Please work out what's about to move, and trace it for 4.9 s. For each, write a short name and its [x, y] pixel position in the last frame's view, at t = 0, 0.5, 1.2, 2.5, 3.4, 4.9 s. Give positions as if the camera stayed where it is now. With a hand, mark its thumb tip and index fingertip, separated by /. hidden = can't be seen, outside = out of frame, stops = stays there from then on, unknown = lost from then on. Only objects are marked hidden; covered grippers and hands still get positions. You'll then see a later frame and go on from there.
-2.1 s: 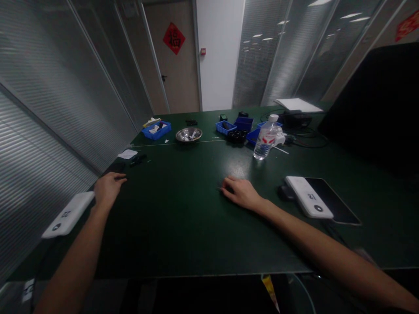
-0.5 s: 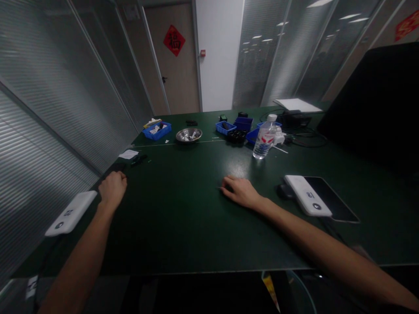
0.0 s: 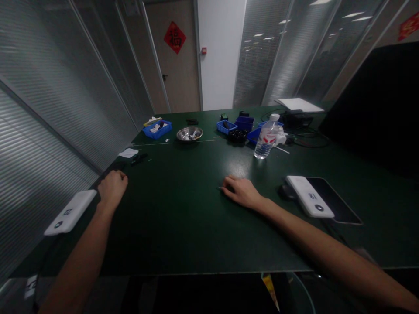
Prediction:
small black plastic part: hidden hidden [213, 196] [206, 196] [207, 197] [203, 197]
small dark metal-tipped tool: [222, 188] [222, 188] [223, 188] [222, 191] [218, 195] [216, 195]
left hand: [127, 177]/[125, 179] [142, 172]/[142, 172] [211, 199]/[215, 198] [213, 201]/[215, 196] [212, 200]/[213, 197] [212, 198]/[218, 193]
right hand: [224, 190]/[226, 189] [224, 190]/[226, 188] [224, 190]/[226, 188] [224, 193]/[225, 191] [220, 198]/[221, 197] [216, 196]/[218, 198]

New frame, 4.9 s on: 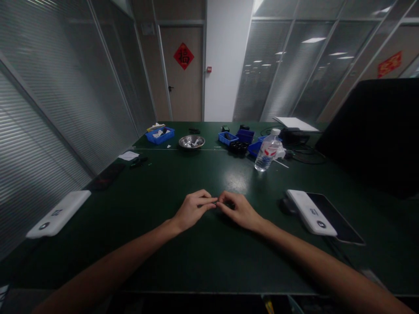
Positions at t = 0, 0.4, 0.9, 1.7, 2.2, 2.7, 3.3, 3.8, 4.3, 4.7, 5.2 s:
small black plastic part: [205, 204] [205, 204] [207, 204] [207, 220] [210, 208] [162, 185] [133, 183] stops
small dark metal-tipped tool: [219, 203] [219, 201] [220, 202] [229, 199] [227, 198] stops
left hand: [215, 206]/[221, 201] [216, 202]/[220, 199] [215, 209]/[221, 199] [213, 231]/[213, 224] [215, 214]/[218, 209] [165, 188]/[168, 184] [136, 185]/[135, 182] [137, 182]/[135, 182] [134, 183]/[134, 181] [131, 184]/[131, 180] [130, 183]/[133, 180]
right hand: [219, 205]/[220, 207] [219, 203]/[220, 206] [221, 205]/[222, 204] [230, 202]/[232, 200] stops

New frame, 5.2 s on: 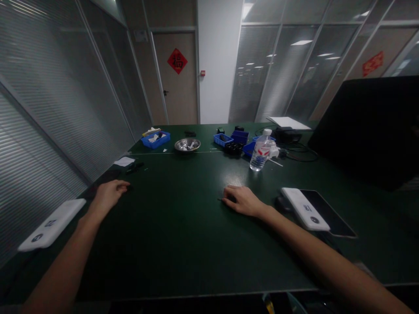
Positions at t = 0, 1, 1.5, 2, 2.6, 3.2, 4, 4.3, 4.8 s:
small black plastic part: [128, 188] [126, 189] [126, 189] [126, 189] [125, 189] [124, 188] [162, 186] [206, 208] [205, 207]
left hand: [126, 189]/[129, 186] [120, 190]/[121, 187] [125, 190]/[128, 188] [122, 190]/[124, 187] [122, 189]/[125, 188] [121, 190]/[124, 189] [161, 190]/[163, 187] [210, 212]/[211, 211] [209, 211]/[212, 206]

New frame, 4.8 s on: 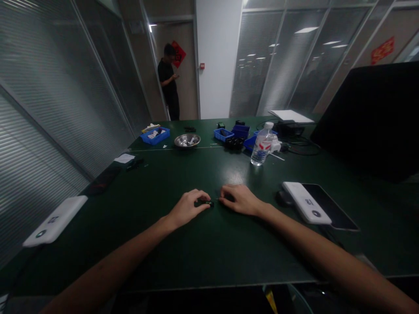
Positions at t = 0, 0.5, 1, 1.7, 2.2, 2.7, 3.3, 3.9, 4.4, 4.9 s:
small dark metal-tipped tool: [220, 200] [217, 202] [217, 203] [215, 205] [214, 203] [214, 201] [216, 197] [219, 196] [223, 191] [222, 191]
right hand: [222, 201]/[224, 199] [220, 204]/[221, 203] [220, 204]/[221, 203] [218, 207]/[218, 206] [217, 209]/[216, 208] [214, 203]/[215, 204] [218, 201]/[217, 200] [222, 199]/[222, 197] [225, 192]/[227, 191] [225, 192]/[226, 191]

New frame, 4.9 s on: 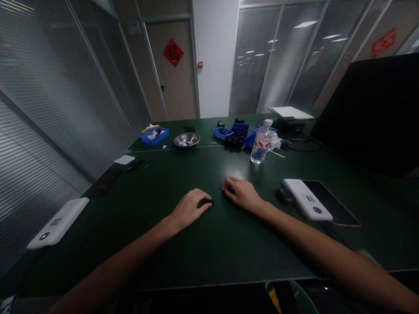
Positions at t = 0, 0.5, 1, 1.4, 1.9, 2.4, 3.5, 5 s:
small black plastic part: [206, 202] [144, 186] [117, 189] [116, 190] [116, 190] [116, 190] [117, 189] [123, 186]
left hand: [210, 206]/[213, 201] [148, 189]/[150, 183] [117, 192]/[120, 188] [117, 191]/[119, 188] [116, 191]/[119, 189] [116, 190]/[119, 188] [117, 190]/[120, 189] [121, 190]/[124, 187]

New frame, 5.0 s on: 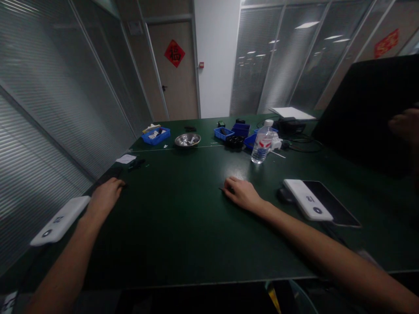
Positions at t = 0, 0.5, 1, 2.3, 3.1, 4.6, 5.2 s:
small black plastic part: [124, 185] [124, 186] [123, 187] [212, 198] [205, 196] [205, 198] [206, 200]
small dark metal-tipped tool: [223, 189] [223, 189] [223, 190] [224, 189] [217, 197] stops
left hand: [122, 188]/[125, 186] [122, 189]/[128, 186] [122, 188]/[125, 186] [208, 200]/[214, 198] [210, 201]/[213, 196] [211, 203]/[213, 199] [211, 204]/[216, 198]
right hand: [225, 191]/[227, 190] [225, 191]/[227, 189] [225, 191]/[227, 190] [225, 191]/[227, 189] [221, 199]/[221, 198] stops

